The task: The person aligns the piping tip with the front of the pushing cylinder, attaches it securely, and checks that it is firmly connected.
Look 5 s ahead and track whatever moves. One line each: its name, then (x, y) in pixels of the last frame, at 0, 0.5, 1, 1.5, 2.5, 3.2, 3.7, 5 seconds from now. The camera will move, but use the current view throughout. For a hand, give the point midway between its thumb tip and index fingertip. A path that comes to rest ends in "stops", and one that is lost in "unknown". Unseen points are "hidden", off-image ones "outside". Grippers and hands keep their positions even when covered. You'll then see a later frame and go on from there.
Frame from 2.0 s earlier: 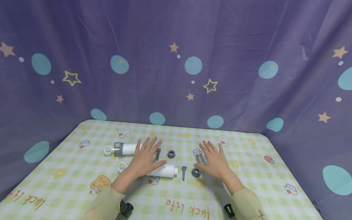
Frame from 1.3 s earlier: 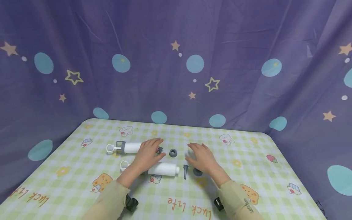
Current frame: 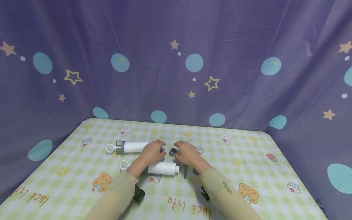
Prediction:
slim gray piping tip: (162, 150) hidden hidden hidden (164, 150) (168, 147) (172, 146) (176, 147)
gray screw ring: (173, 152) (173, 151) (172, 151) (174, 151) (182, 149) (184, 149) (187, 149) (184, 148)
left hand: (162, 149) (160, 148) (157, 151) (158, 149) (160, 143) (162, 144) (166, 144) (172, 146)
right hand: (170, 150) (167, 149) (166, 150) (168, 151) (177, 149) (179, 149) stops

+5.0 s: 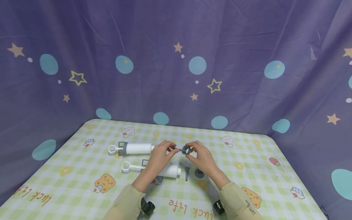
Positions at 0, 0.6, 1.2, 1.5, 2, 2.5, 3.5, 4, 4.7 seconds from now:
slim gray piping tip: (178, 149) (182, 150) (186, 151) (186, 151) (185, 152) (184, 151) (184, 152) (186, 152) (188, 152)
left hand: (174, 148) (177, 149) (179, 150) (179, 151) (179, 150) (173, 147) (149, 144) (144, 147) (143, 147)

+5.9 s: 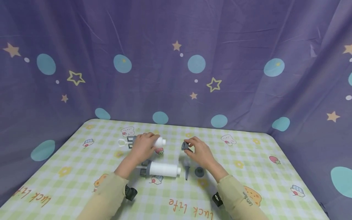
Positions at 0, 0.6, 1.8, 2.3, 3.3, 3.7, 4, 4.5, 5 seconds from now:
white pushing cylinder with plunger: (144, 142) (152, 142) (159, 146) stops
left hand: (154, 141) (162, 143) (170, 147) (171, 147) (171, 146) stops

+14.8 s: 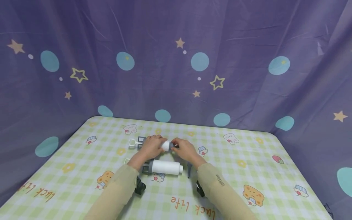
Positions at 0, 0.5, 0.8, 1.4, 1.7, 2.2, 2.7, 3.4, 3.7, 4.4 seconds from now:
left hand: (162, 145) (162, 145) (163, 144) (174, 150) (181, 156) (188, 163) (188, 165) (187, 168) (187, 167) (185, 161)
right hand: (167, 145) (167, 146) (169, 145) (181, 150) (186, 154) (191, 165) (193, 168) (195, 171) (194, 171) (195, 164)

